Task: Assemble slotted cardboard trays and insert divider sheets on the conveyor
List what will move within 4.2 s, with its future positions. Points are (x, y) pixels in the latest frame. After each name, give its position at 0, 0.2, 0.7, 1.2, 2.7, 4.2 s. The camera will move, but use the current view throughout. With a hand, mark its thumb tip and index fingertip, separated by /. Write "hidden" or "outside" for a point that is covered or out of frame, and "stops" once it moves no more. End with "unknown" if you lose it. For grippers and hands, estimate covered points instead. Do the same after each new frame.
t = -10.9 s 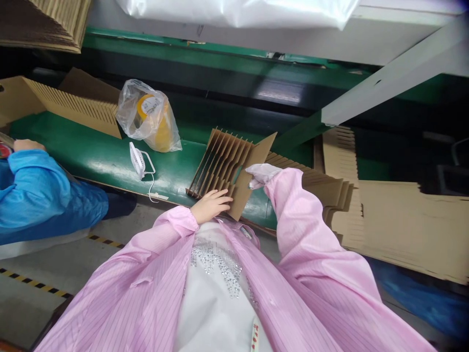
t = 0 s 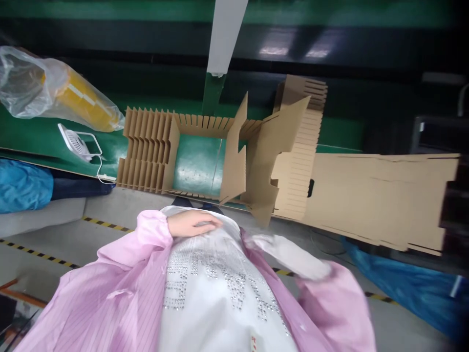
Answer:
left hand: (211, 226)/(219, 224) (229, 207)/(230, 184) (225, 212)/(229, 172) (218, 202)/(230, 173) (218, 200)/(228, 172) (217, 203)/(229, 176)

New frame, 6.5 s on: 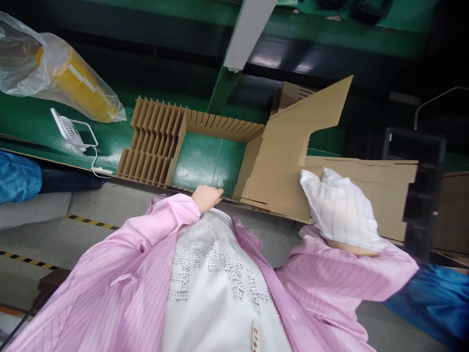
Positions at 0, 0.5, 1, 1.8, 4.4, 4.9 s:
notched cardboard divider sheet: (286, 156) hidden hidden hidden (244, 161) (244, 161)
notched cardboard divider sheet: hidden hidden hidden hidden (309, 182) (289, 181)

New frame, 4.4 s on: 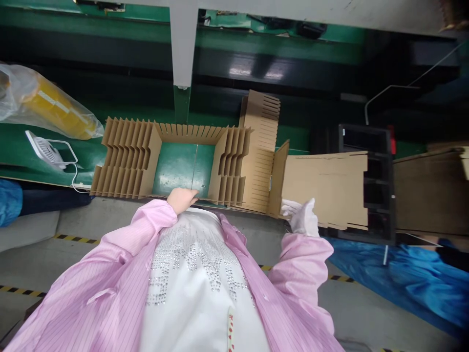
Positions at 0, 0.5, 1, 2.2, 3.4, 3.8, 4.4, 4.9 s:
notched cardboard divider sheet: (278, 180) (263, 180) hidden (266, 185) (246, 173) (235, 165) (221, 162) (218, 162)
left hand: (196, 199)/(195, 195) (196, 200)/(196, 196) (196, 200)/(196, 196) (196, 201)/(196, 195) (206, 202)/(207, 201) stops
right hand: (307, 199)/(282, 205) (259, 200)/(267, 198) unknown

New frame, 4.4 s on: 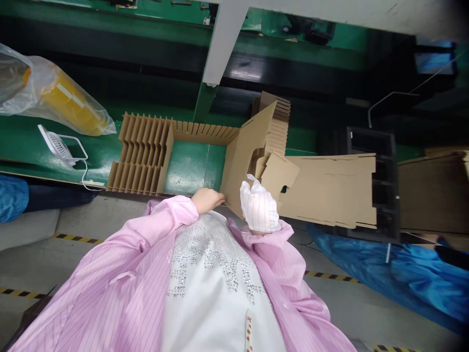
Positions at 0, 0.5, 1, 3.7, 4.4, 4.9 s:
notched cardboard divider sheet: (243, 159) (240, 159) (232, 161) (227, 162) stops
notched cardboard divider sheet: (276, 178) (276, 178) (276, 178) hidden hidden (266, 156)
right hand: (247, 185)/(251, 177) (243, 183)/(246, 176) (235, 180)/(234, 176) unknown

